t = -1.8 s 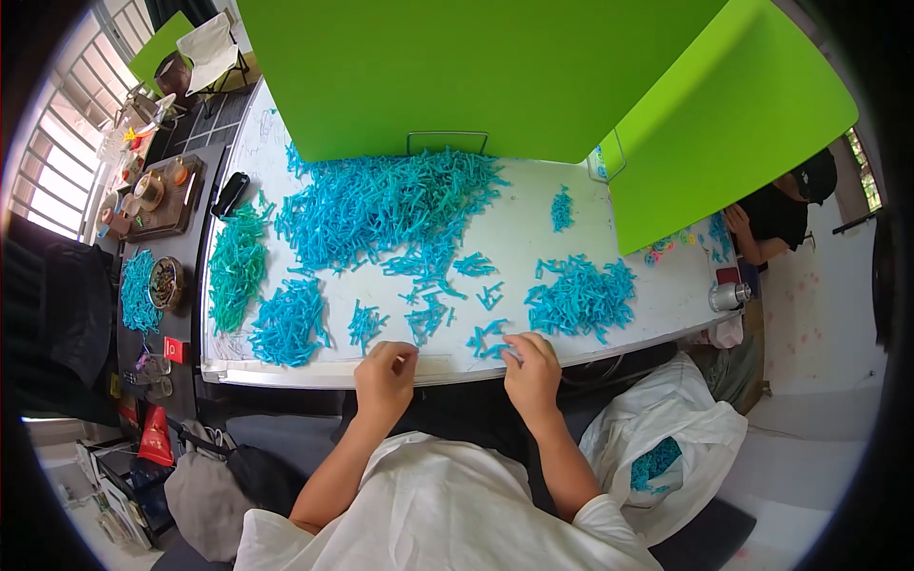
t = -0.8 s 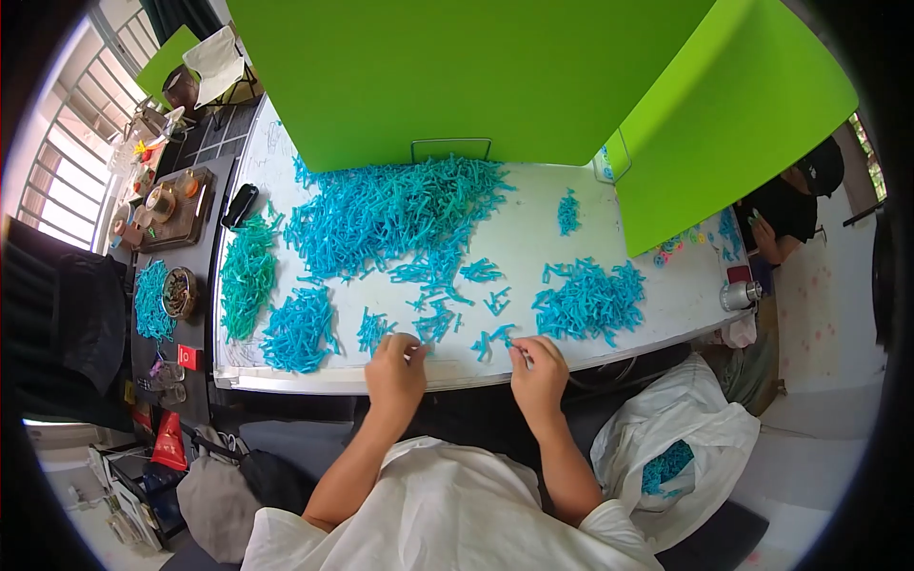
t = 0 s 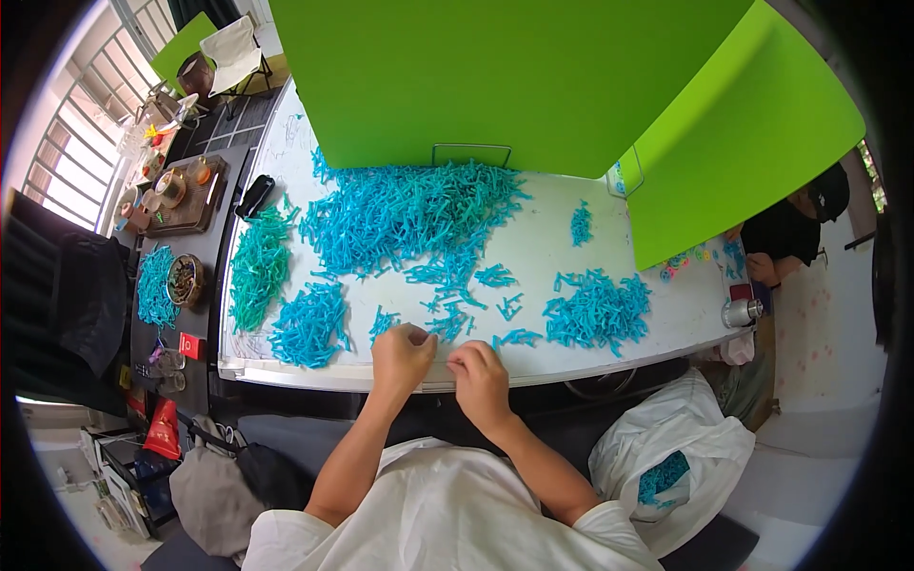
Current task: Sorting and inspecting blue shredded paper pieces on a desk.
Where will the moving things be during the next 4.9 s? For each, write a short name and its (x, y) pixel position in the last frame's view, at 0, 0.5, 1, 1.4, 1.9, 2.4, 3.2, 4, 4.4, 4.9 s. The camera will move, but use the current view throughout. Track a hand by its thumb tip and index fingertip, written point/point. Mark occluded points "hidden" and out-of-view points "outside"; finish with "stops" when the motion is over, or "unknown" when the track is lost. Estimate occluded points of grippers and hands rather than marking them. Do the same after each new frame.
small blue strip: hidden (445, 362) (457, 364) (453, 364) (456, 365) (456, 367) (465, 367) (528, 351) hidden hidden
small blue strip: hidden hidden hidden hidden hidden hidden hidden hidden (408, 337) (417, 366)
left hand: (433, 338)/(424, 341) (445, 359)/(445, 358) (452, 361)/(454, 357) (450, 364)/(453, 361) (450, 363)/(457, 362) (453, 364)/(455, 364) (461, 372)/(459, 370) (466, 304)/(473, 297) (411, 340)/(411, 335) (411, 363)/(414, 350)
right hand: (455, 361)/(457, 360) (474, 352)/(469, 348) (471, 364)/(469, 360) (473, 363)/(475, 363) (464, 374)/(462, 369) (463, 373)/(467, 374) (466, 375)/(471, 374) (522, 356)/(531, 339) (493, 345)/(495, 336) (462, 322)/(461, 318)

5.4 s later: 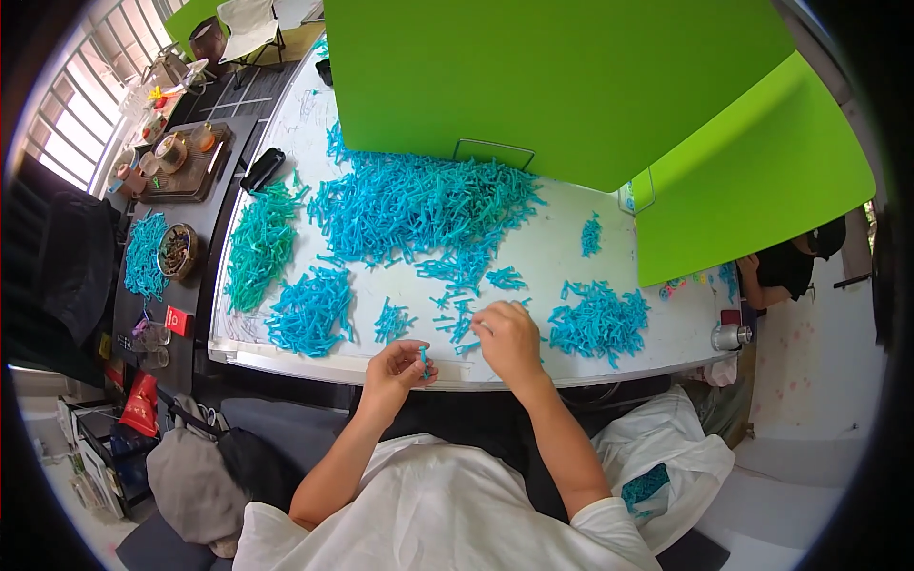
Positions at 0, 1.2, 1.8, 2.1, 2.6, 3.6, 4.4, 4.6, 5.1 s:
small blue strip: (424, 360) (429, 360) (433, 360) (443, 369) (448, 372) (531, 353) hidden hidden hidden
left hand: (422, 361)/(425, 346) (427, 362)/(433, 354) (431, 361)/(437, 354) (436, 365)/(442, 363) (444, 372)/(445, 373) (471, 354)/(470, 346) (436, 360)/(428, 355) stops
right hand: (476, 328)/(477, 325) (474, 295)/(471, 289) (475, 361)/(472, 359) (465, 372)/(461, 369) (454, 378)/(456, 379) (528, 355)/(532, 340) (476, 289)/(472, 282) (478, 283)/(473, 277) (469, 288)/(463, 282)

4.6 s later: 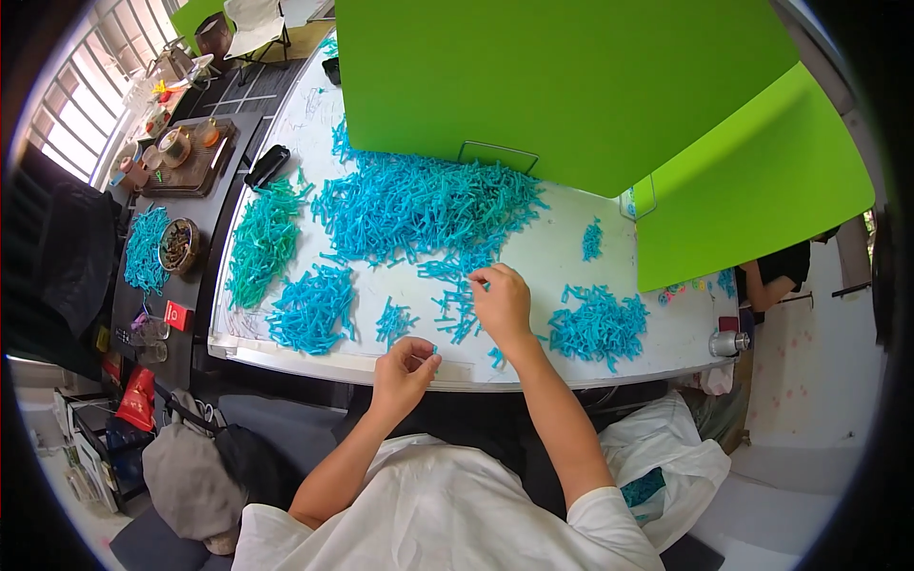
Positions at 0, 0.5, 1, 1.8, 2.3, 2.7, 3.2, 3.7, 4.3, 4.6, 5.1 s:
small blue strip: (434, 351) (435, 351) (440, 356) (446, 368) (453, 370) (516, 360) (525, 348) hidden hidden hidden hidden
small blue strip: hidden hidden hidden hidden hidden hidden hidden hidden (422, 345) (439, 354) (440, 359)
left hand: (437, 358)/(430, 353) (438, 357)/(432, 352) (438, 357)/(440, 356) (442, 365)/(441, 367) (452, 374)/(449, 370) (436, 360)/(433, 346) (445, 297)/(449, 288) (429, 347)/(429, 341) (436, 349)/(429, 348) (442, 357)/(438, 357) (436, 357)/(437, 360)
right hand: (479, 284)/(475, 279) (471, 289)/(465, 283) (464, 361)/(457, 350) (450, 373)/(457, 373) (459, 377)/(452, 371) (514, 371)/(513, 359) (523, 351)/(526, 334) (467, 280)/(475, 281) (477, 322)/(483, 308) (469, 361)/(476, 352) (452, 365)/(451, 361)

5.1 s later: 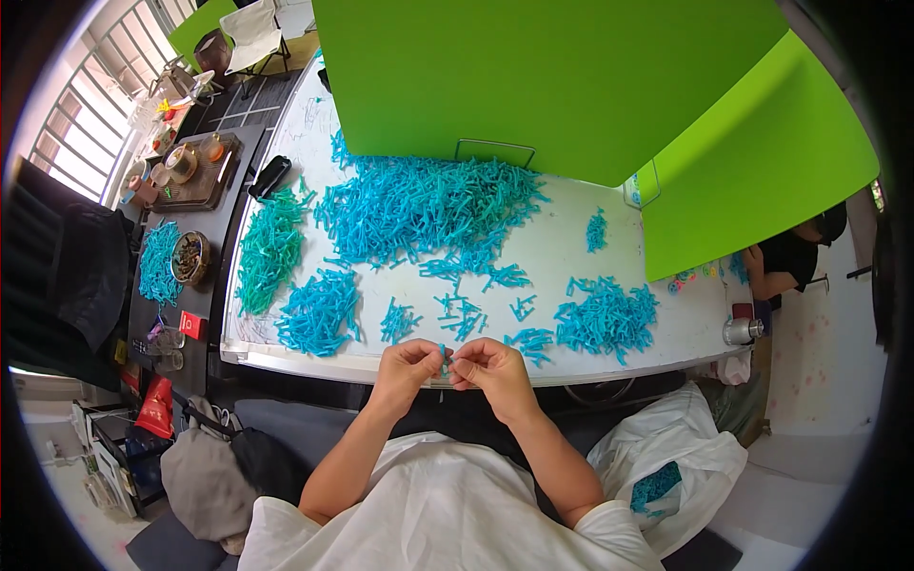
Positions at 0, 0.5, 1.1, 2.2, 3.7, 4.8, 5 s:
small blue strip: (444, 357) (448, 358) (454, 364) (459, 365) (502, 366) hidden hidden
left hand: (441, 355)/(442, 357) (443, 354)/(445, 358) (451, 364)/(449, 368) (457, 363)/(456, 369) (472, 339)/(466, 325) (462, 314)/(463, 308) (478, 330)/(479, 325)
right hand: (455, 362)/(454, 359) (453, 367)/(456, 367) (455, 373)/(461, 375) (462, 372)/(466, 374) (503, 368)/(494, 365) (485, 338)/(489, 326) (490, 329)/(491, 323)

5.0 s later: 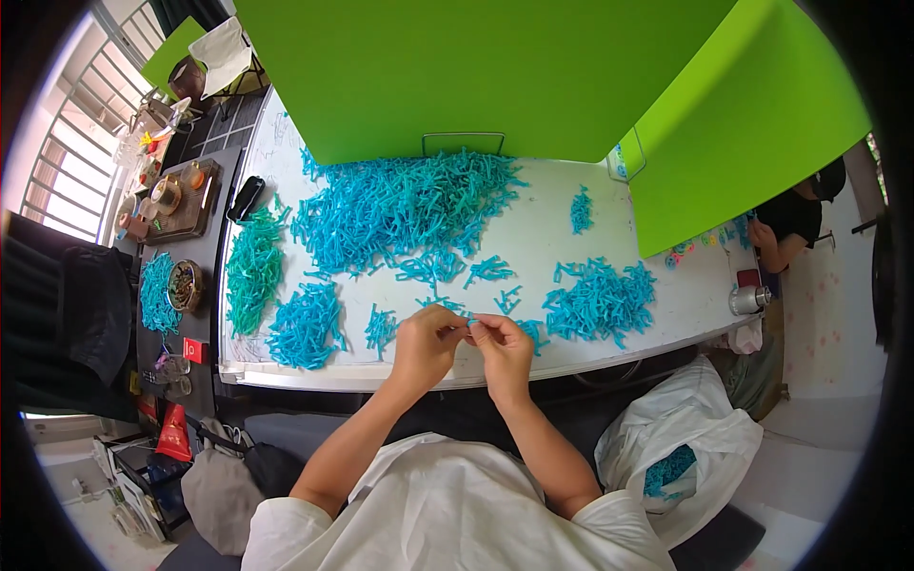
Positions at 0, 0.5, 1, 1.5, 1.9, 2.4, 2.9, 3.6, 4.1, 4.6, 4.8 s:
small blue strip: hidden hidden (457, 338) (458, 356) (459, 365) (445, 374) (515, 344) hidden hidden hidden hidden
small blue strip: hidden hidden hidden hidden hidden hidden hidden hidden (467, 293) (467, 357) (467, 361)
left hand: (461, 328)/(461, 323) (478, 292)/(475, 286) (456, 339)/(465, 339) (452, 356)/(460, 353) (454, 367)/(456, 368) (443, 381)/(441, 381) (442, 300)/(441, 291) (488, 334)/(490, 320) (467, 300)/(467, 292) (462, 353)/(465, 355) (462, 354)/(464, 358)
right hand: (473, 326)/(475, 319) (524, 333)/(523, 327) (491, 355)/(490, 348) (468, 365)/(471, 363) (462, 375)/(468, 374) (449, 380)/(452, 375) (519, 355)/(515, 340) (500, 329)/(493, 324) (507, 336)/(506, 333) (477, 359)/(479, 358) (476, 362)/(479, 363)

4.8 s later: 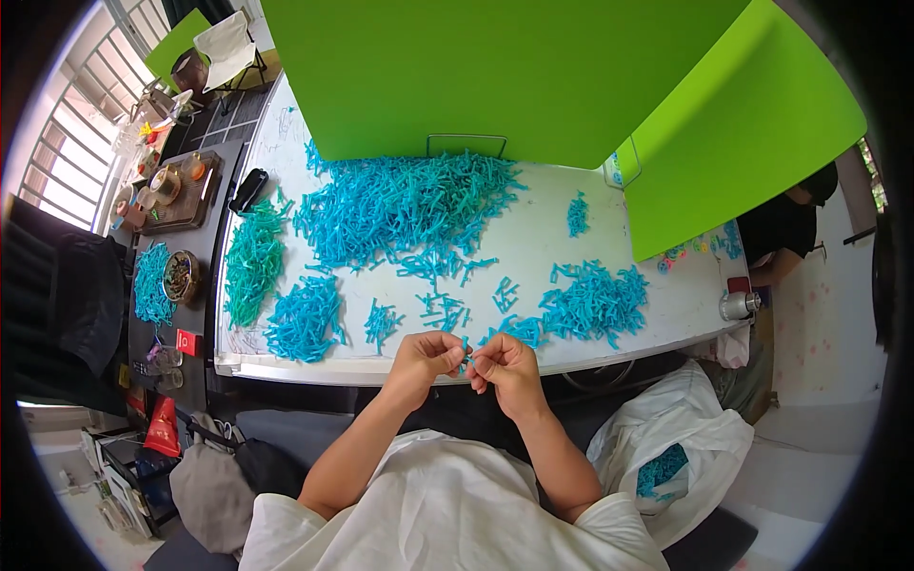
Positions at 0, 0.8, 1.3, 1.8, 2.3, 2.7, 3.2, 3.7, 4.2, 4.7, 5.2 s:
small blue strip: (467, 355) (470, 370) (524, 337) hidden hidden hidden hidden hidden hidden hidden hidden
small blue strip: hidden hidden hidden hidden hidden (483, 262) (478, 272) (460, 347) (460, 365) (454, 376) (508, 333)
left hand: (462, 348)/(464, 353) (453, 361)/(445, 347) (449, 298)/(445, 291) (460, 280)/(453, 276) (464, 299)/(462, 295) (465, 305)/(466, 298) (474, 286)/(470, 278) (456, 343)/(457, 344) (452, 369)/(450, 370) (440, 373)/(435, 362) (421, 285)/(418, 280)
right hand: (476, 357)/(478, 358) (471, 376)/(463, 368) (527, 345)/(529, 330) (507, 332)/(511, 319) (485, 310)/(481, 302) (494, 316)/(493, 310) (510, 331)/(508, 326) (469, 355)/(472, 354) (460, 374)/(467, 374) (452, 386)/(449, 374) (517, 351)/(511, 336)

